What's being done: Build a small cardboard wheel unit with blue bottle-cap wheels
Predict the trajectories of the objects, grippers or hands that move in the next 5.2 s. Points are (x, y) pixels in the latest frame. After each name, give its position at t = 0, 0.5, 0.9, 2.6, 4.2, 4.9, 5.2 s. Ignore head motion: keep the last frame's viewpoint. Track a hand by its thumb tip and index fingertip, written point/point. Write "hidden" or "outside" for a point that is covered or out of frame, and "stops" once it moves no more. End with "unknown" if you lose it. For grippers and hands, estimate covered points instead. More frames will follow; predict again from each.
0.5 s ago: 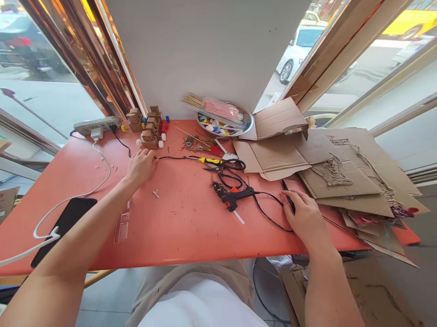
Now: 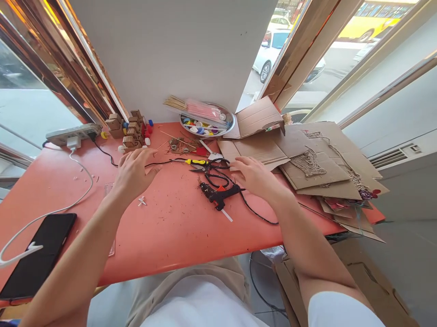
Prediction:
square cardboard piece: (229, 150) (229, 150) (229, 150) (229, 150) (236, 152) (262, 127) (183, 170)
large flat cardboard sheet with flaps: (268, 147) (266, 149) (266, 149) (278, 157) stops
folded creased cardboard sheet: (259, 117) (259, 117) (259, 117) (255, 116) (304, 140) stops
left hand: (155, 164)/(155, 154) (148, 166)/(150, 161) (148, 167)/(151, 163) (150, 169)/(154, 167) (151, 169)/(154, 166) (152, 168)/(154, 165) (161, 170)/(173, 169)
right hand: (232, 171)/(224, 167) (250, 148)/(250, 141) (252, 159)/(255, 150) (253, 121)/(249, 117) (228, 150)/(240, 135) (273, 118)/(276, 121) (194, 143)/(195, 151)

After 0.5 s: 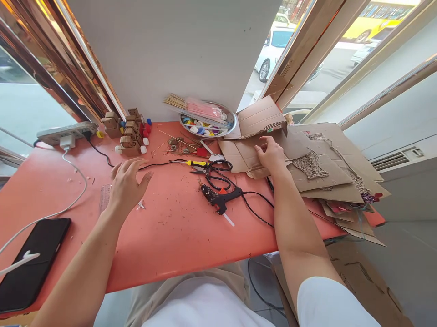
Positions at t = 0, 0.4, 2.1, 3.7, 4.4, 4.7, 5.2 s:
square cardboard piece: (232, 155) (232, 155) (232, 155) (237, 154) (269, 131) (185, 176) (150, 163)
large flat cardboard sheet with flaps: (268, 151) (268, 151) (279, 166) stops
folded creased cardboard sheet: (260, 117) (260, 117) (259, 117) (318, 149) stops
left hand: (146, 168)/(148, 162) (147, 169)/(150, 165) (148, 171)/(152, 169) (150, 171)/(152, 168) (151, 170)/(152, 166) (161, 174)/(172, 172) (134, 159)/(132, 159)
right hand: (251, 149)/(251, 141) (252, 160)/(255, 151) (255, 122)/(250, 117) (229, 151)/(241, 136) (275, 119)/(278, 122) (195, 145)/(195, 153) (240, 140)/(236, 137)

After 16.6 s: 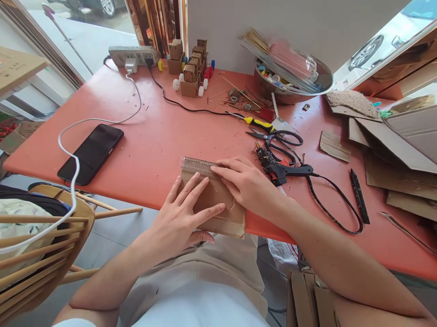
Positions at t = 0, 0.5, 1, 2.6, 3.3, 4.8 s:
left hand: (208, 233)/(222, 204) (205, 229)/(222, 205) (204, 231)/(221, 203) (203, 210)/(205, 173) (204, 207)/(204, 176) (212, 207)/(209, 177)
right hand: (220, 176)/(203, 171) (226, 169)/(207, 166) (231, 176)/(218, 174) (244, 177)/(240, 183) (258, 179)/(243, 184) (249, 181)/(232, 185)

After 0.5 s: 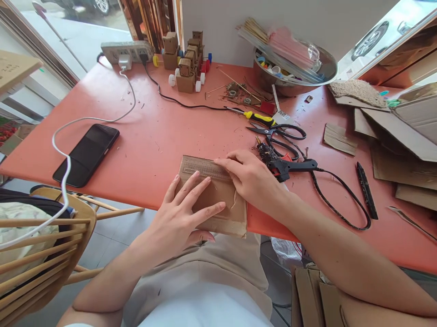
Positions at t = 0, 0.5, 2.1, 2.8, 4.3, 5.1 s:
left hand: (206, 228)/(222, 203) (205, 230)/(221, 201) (203, 209)/(204, 171) (204, 206)/(203, 174) (212, 206)/(208, 175) (215, 199)/(224, 174)
right hand: (226, 167)/(207, 164) (231, 174)/(218, 172) (245, 174)/(241, 181) (259, 176)/(244, 181) (250, 178)/(232, 182) (245, 179)/(233, 185)

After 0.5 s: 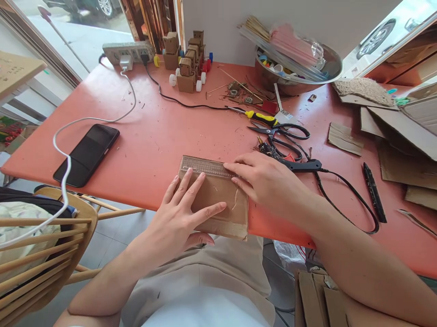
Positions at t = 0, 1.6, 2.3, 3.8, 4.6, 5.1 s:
square cardboard piece: (212, 196) (210, 196) (211, 197) (211, 196) (204, 196) (201, 196)
left hand: (205, 231)/(222, 202) (203, 210)/(204, 171) (204, 207)/(204, 174) (213, 207)/(209, 176) (216, 199)/(225, 175) (212, 194)/(221, 174)
right hand: (232, 174)/(219, 172) (247, 175)/(242, 181) (261, 176)/(245, 182) (252, 178)/(234, 183) (246, 179)/(234, 185) (324, 112)/(302, 107)

